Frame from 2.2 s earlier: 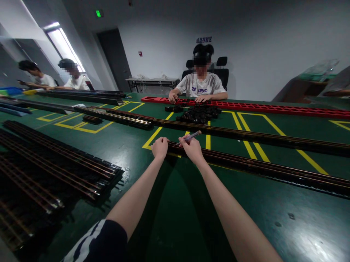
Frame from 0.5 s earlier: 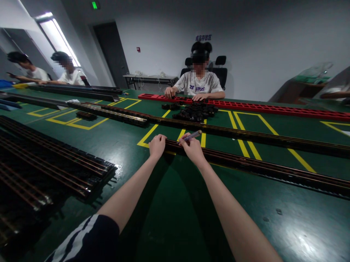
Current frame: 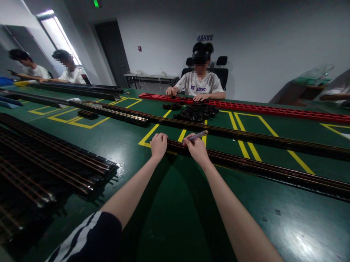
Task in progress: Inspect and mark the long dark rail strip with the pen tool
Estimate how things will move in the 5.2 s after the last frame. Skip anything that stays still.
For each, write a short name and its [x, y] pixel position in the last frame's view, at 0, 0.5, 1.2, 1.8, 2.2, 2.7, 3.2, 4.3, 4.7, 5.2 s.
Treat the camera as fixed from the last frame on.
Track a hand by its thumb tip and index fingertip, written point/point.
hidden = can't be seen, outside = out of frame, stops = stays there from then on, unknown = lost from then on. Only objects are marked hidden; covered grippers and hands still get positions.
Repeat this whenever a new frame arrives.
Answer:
grey pen tool: [197, 136] [203, 139] [204, 138] [204, 138] [205, 138] [207, 138] [211, 138] [215, 138] stops
left hand: [163, 135]/[168, 138] [178, 145]/[180, 142] [181, 150]/[182, 144] [180, 149]/[182, 144] [180, 149]/[182, 144] [180, 149]/[182, 144] [184, 151]/[186, 145] [190, 152]/[187, 145] stops
right hand: [184, 138]/[184, 142] [189, 141]/[189, 144] [191, 141]/[192, 144] [191, 142]/[193, 144] [191, 141]/[192, 144] [194, 141]/[194, 143] [197, 140]/[197, 144] [202, 139]/[202, 144] stops

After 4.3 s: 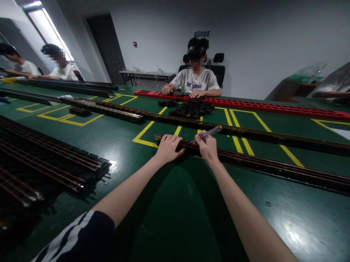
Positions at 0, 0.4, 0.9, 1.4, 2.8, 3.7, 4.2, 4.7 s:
left hand: [185, 148]/[182, 141] [185, 148]/[182, 141] [185, 148]/[182, 141] [185, 148]/[181, 142] [181, 147]/[184, 141] [176, 146]/[184, 141] [176, 147]/[185, 140] [183, 149]/[185, 141]

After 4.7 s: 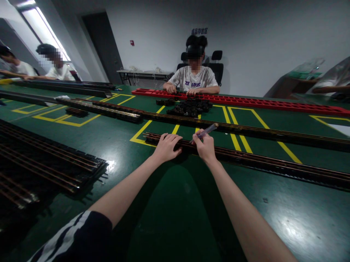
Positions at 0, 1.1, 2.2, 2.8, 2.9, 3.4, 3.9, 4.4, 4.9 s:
left hand: [180, 147]/[183, 139] [181, 147]/[181, 140] [176, 145]/[182, 140] [174, 146]/[183, 140] [175, 146]/[183, 140] [182, 149]/[185, 140] stops

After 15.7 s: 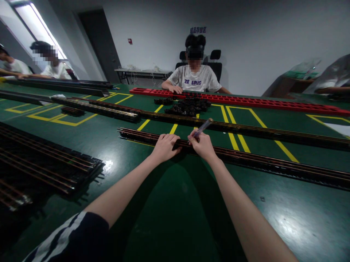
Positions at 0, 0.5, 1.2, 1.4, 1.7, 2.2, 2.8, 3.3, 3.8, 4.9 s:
left hand: [180, 147]/[180, 141] [180, 147]/[180, 141] [179, 147]/[180, 141] [179, 147]/[180, 141] [179, 146]/[179, 141] [177, 145]/[181, 139] [174, 143]/[181, 139] [173, 143]/[180, 140] [175, 145]/[180, 140] [179, 147]/[181, 139]

